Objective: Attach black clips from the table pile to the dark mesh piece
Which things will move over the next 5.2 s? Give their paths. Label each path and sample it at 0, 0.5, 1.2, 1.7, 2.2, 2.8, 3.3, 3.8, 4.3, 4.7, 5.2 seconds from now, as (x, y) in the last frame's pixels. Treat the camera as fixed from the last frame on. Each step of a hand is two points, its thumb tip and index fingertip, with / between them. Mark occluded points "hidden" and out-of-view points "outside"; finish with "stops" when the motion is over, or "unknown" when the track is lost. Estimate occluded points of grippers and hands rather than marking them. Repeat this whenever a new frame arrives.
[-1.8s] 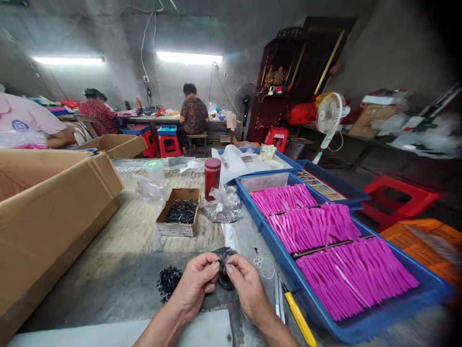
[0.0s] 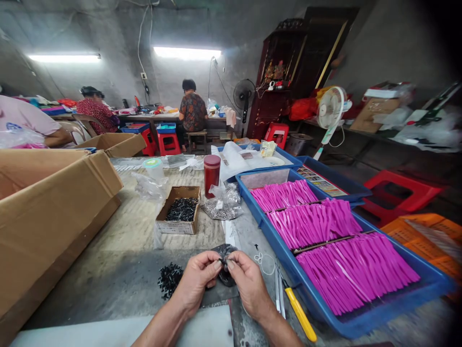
left hand: (223, 262)/(221, 265) (225, 265)/(222, 270) (225, 267)/(224, 274) (222, 262)/(220, 268) (179, 204)/(182, 201) (191, 276)/(192, 276) (190, 274)/(193, 276) (191, 272)/(196, 275) (196, 271)/(198, 277) (200, 261)/(195, 267) (205, 263)/(206, 256)

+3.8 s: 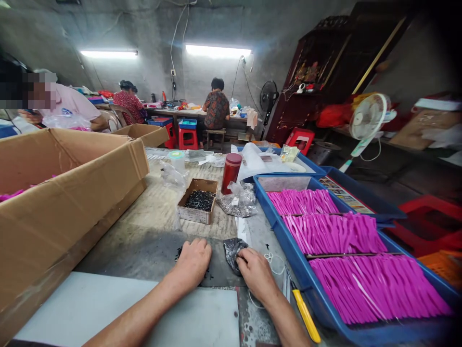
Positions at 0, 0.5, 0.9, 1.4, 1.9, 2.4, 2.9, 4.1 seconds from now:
small black clip: hidden hidden hidden (217, 248) (228, 248) (235, 249) stops
left hand: (204, 255)/(208, 259) (209, 254)/(210, 260) (214, 246)/(209, 250) (219, 247)/(220, 242) (231, 248)/(229, 250) (236, 249)/(232, 254) stops
right hand: (241, 257)/(236, 263) (241, 261)/(237, 263) (241, 258)/(236, 261) (244, 257)/(235, 254) (244, 255)/(238, 251) (240, 256)/(234, 251) (238, 254)/(237, 252) (240, 254)/(239, 251)

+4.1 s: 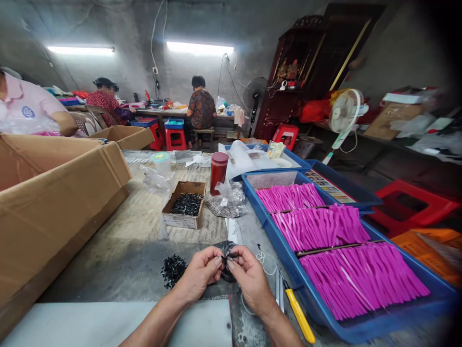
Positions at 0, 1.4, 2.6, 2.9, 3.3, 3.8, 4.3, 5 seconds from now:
left hand: (225, 257)/(223, 265) (224, 262)/(223, 270) (182, 204)/(185, 207) (183, 205)/(187, 204) (190, 269)/(193, 270) (189, 262)/(191, 270) (186, 268)/(190, 273) (191, 257)/(193, 264)
right hand: (229, 261)/(229, 257) (228, 259)/(231, 253) (233, 263)/(227, 265) (232, 266)/(227, 267) (232, 265)/(229, 267) stops

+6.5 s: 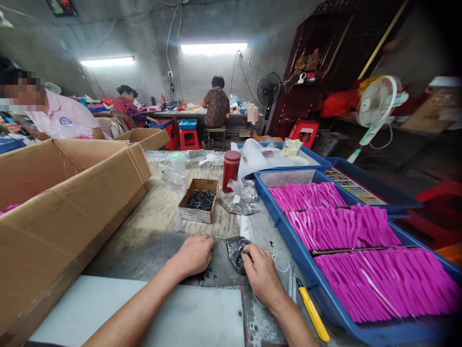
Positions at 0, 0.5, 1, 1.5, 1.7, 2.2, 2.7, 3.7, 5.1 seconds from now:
left hand: (209, 249)/(211, 253) (224, 253)/(222, 258) (239, 249)/(233, 255) (238, 254)/(235, 259) (235, 254)/(235, 261) (233, 253)/(231, 259) stops

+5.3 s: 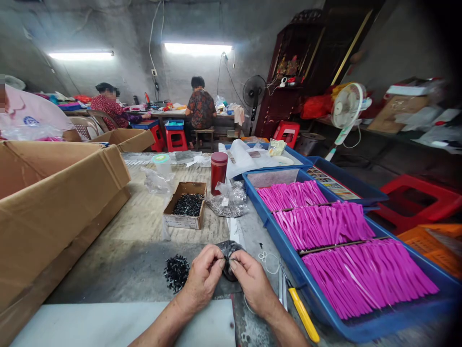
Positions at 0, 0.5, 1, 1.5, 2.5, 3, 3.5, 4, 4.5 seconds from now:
small black clip: (227, 259) (228, 260) (228, 260) (211, 241) hidden hidden hidden hidden hidden
left hand: (223, 260)/(221, 269) (223, 262)/(222, 270) (224, 263)/(223, 272) (207, 242)/(207, 249) (184, 264)/(188, 268) (186, 266)/(191, 269) (195, 263)/(205, 265) (203, 265)/(216, 266) (208, 267)/(215, 266)

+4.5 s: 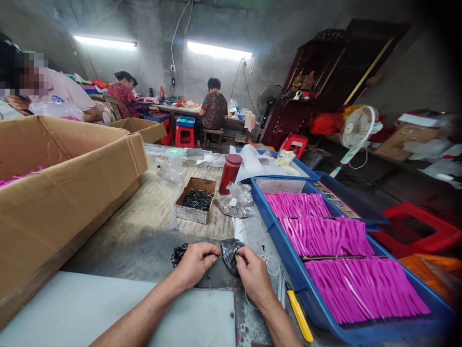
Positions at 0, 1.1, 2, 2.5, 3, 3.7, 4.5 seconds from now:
small black clip: (220, 254) (221, 257) (221, 258) (224, 259) (227, 261) (228, 261) (227, 264)
left hand: (214, 258)/(221, 259) (215, 261)/(224, 261) (217, 261)/(219, 265) (220, 261)/(222, 266) (223, 264)/(225, 269) (223, 263)/(226, 268) (223, 265)/(226, 272)
right hand: (240, 257)/(234, 258) (239, 264)/(235, 268) (242, 256)/(235, 253) (241, 253)/(240, 256) (239, 255)/(237, 257) (233, 262)/(229, 256) (232, 267)/(230, 261)

